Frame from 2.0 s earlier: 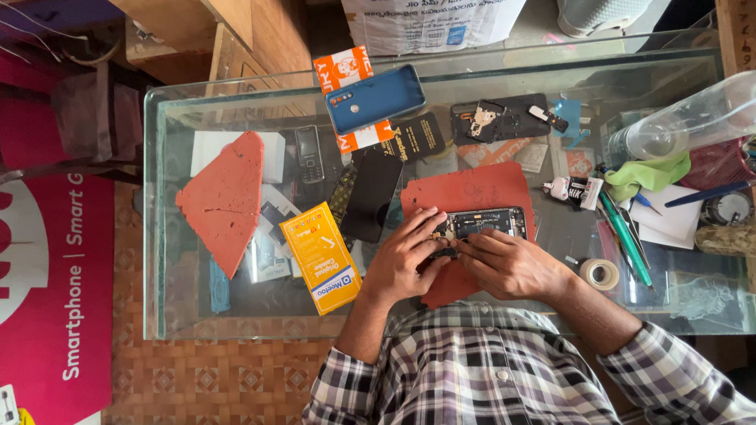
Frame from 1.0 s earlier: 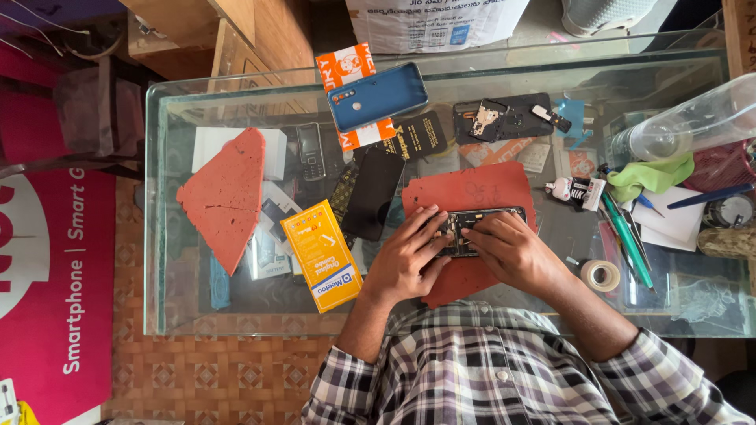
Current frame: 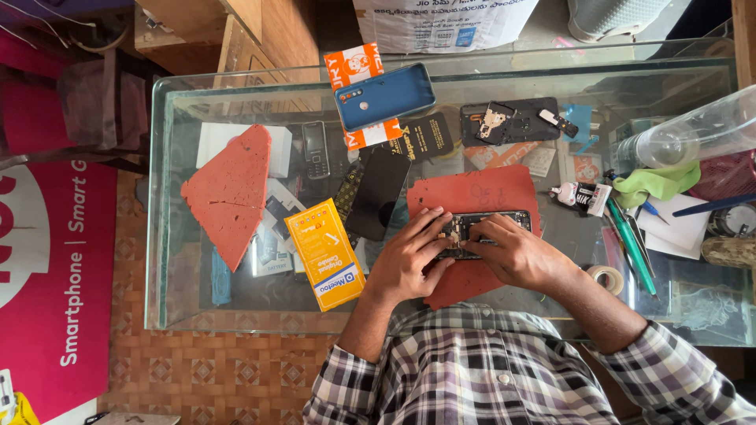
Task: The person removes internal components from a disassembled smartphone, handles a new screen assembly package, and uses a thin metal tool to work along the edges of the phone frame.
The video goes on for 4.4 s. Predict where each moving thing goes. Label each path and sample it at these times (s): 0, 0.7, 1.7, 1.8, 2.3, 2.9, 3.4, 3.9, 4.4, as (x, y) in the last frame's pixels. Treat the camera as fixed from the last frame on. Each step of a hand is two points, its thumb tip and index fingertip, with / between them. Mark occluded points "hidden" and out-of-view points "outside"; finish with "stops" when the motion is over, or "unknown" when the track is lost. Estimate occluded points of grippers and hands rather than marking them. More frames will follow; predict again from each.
opened black smartphone with new screen: (482, 233) (480, 235) (479, 233) (479, 233) (478, 237) (473, 237) (474, 239) (489, 224) (524, 251)
left hand: (451, 260)/(451, 241) (452, 261)/(451, 242) (450, 260)/(450, 241) (457, 263)/(449, 235) (458, 267)/(448, 221) (457, 269)/(444, 220) (453, 264)/(447, 215) (474, 267)/(423, 214) (520, 258)/(517, 225)
right hand: (488, 259)/(465, 245) (493, 259)/(462, 244) (471, 261)/(462, 248) (476, 260)/(469, 251) (499, 255)/(501, 210) (466, 253)/(467, 229) (498, 270)/(491, 200) (488, 271)/(515, 217) (540, 289)/(558, 242)

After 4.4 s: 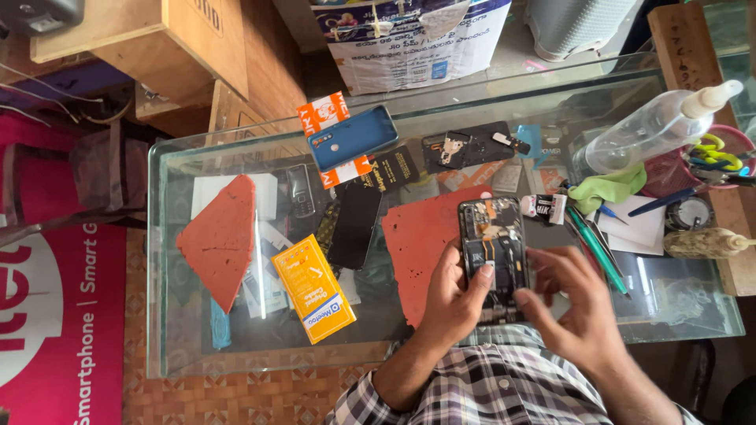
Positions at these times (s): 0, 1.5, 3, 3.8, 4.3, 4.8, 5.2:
opened black smartphone with new screen: (494, 260) (566, 278) (558, 285) (556, 286) (554, 283) (553, 283) (520, 279)
left hand: (490, 267)/(485, 236) (553, 302)/(547, 255) (551, 294)/(541, 253) (545, 299)/(536, 256) (540, 298)/(532, 252) (545, 290)/(539, 248) (514, 273)/(504, 241)
right hand: (519, 296)/(530, 249) (557, 281)/(582, 240) (551, 277)/(570, 239) (548, 278)/(570, 241) (545, 276)/(567, 235) (592, 274)/(570, 233) (561, 265)/(551, 230)

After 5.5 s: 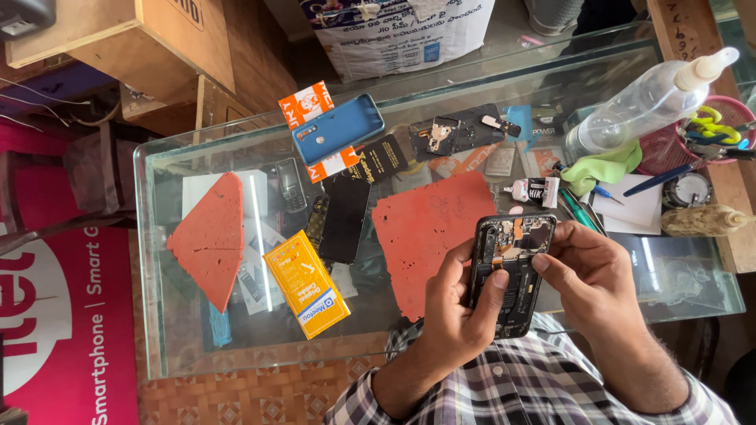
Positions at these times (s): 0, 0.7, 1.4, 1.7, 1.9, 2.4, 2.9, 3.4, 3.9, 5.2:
opened black smartphone with new screen: (510, 275) (507, 275) (506, 281) (498, 291) (497, 295) (503, 295) (499, 293) (505, 274) (510, 272) (518, 271)
left hand: (501, 275)/(494, 240) (495, 275)/(489, 239) (494, 277)/(488, 242) (482, 266)/(495, 238) (480, 265)/(503, 249) (483, 275)/(504, 249) (481, 273)/(494, 250) (495, 276)/(488, 239) (502, 281)/(493, 246) (514, 277)/(504, 240)
right hand: (540, 260)/(540, 245) (539, 257)/(545, 242) (591, 231)/(532, 194) (606, 260)/(555, 217) (564, 282)/(550, 247) (551, 269)/(554, 262) (570, 252)/(552, 259) (538, 262)/(533, 231) (536, 261)/(531, 240) (522, 263)/(526, 218)

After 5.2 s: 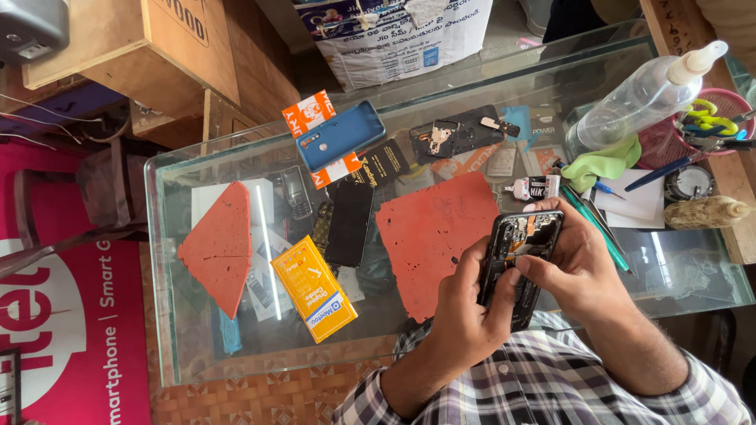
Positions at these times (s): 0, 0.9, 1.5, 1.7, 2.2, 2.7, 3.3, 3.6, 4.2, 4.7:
opened black smartphone with new screen: (519, 268) (486, 238) (469, 263) (467, 255) (457, 242) (457, 258) (446, 272) (457, 255) (450, 254) (448, 253)
thin metal tweezers: hidden hidden hidden hidden hidden hidden (611, 258) (592, 254) (516, 260) (520, 270)
left hand: (515, 274)/(504, 237) (422, 247)/(456, 210) (426, 251)/(440, 201) (429, 241)/(425, 213) (444, 227)/(432, 208) (447, 239)/(433, 217) (438, 251)/(426, 238) (447, 237)/(434, 219) (441, 235)/(428, 223) (436, 235)/(423, 227)
right hand: (522, 261)/(525, 216) (481, 320)/(494, 246) (499, 285)/(483, 259) (485, 283)/(474, 254) (523, 267)/(513, 237) (613, 251)/(619, 255) (622, 278)/(636, 273) (617, 253)/(629, 243) (505, 265)/(502, 251) (504, 274)/(507, 255)

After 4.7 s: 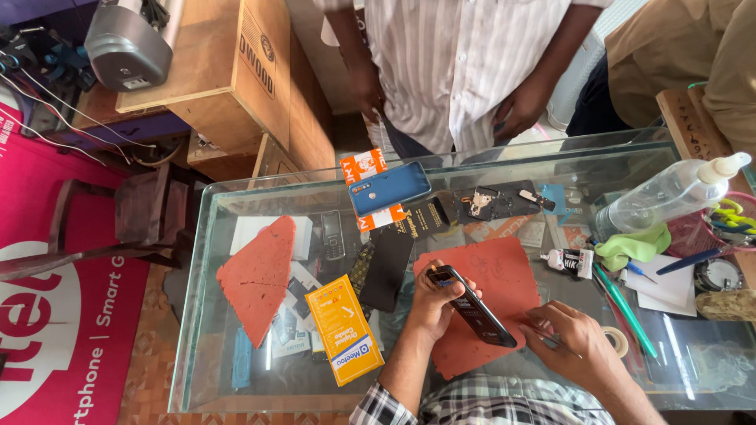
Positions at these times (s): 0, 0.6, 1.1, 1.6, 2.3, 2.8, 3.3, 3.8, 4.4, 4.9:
thin metal tweezers: (541, 332) (546, 334) (547, 334) (549, 346) (551, 356) stops
left hand: (463, 286)/(450, 277) (462, 290)/(441, 283) (464, 300)/(444, 285) (468, 304)/(447, 287) (471, 307)/(450, 292) (472, 305)/(450, 290) stops
right hand: (525, 334)/(529, 315) (508, 324)/(502, 318) (504, 322)/(503, 319) (504, 326)/(511, 325) (507, 329)/(516, 331) (506, 327)/(515, 327) stops

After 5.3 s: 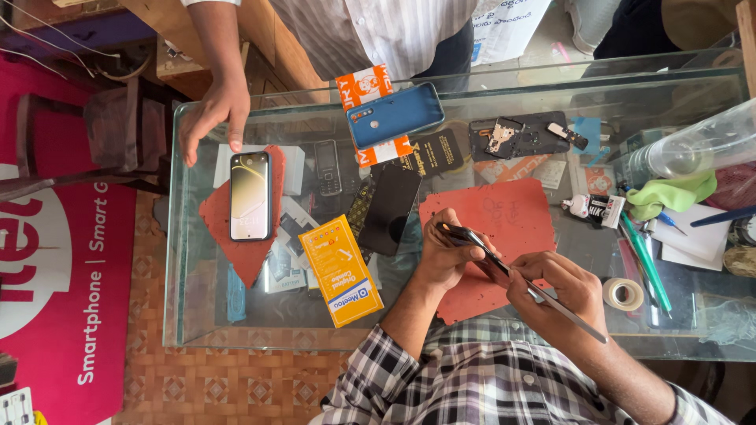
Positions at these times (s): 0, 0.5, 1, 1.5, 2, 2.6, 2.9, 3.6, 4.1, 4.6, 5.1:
opened black smartphone with new screen: (478, 253) (482, 255) (489, 237) (491, 239) (496, 256) (499, 259) (501, 263) (505, 254) (497, 257) stops
thin metal tweezers: (562, 309) (572, 310) (624, 255) (599, 246) stops
left hand: (480, 249)/(456, 233) (481, 252)/(458, 238) (451, 205)/(468, 201) (472, 217)/(473, 202) (473, 229)/(475, 208) (466, 241)/(473, 238) (452, 241)/(477, 236) (482, 252)/(486, 229) (501, 232)/(492, 219) (487, 236)/(489, 232) (484, 230)/(484, 223)
right hand: (514, 275)/(524, 277) (521, 276)/(525, 275) (594, 232)/(598, 211) (552, 256)/(561, 222) (518, 272)/(510, 257) (518, 277)/(512, 266) (524, 276)/(512, 268) (523, 274)/(517, 261) (512, 284)/(517, 274) (511, 285)/(522, 271) (512, 280)/(522, 266)

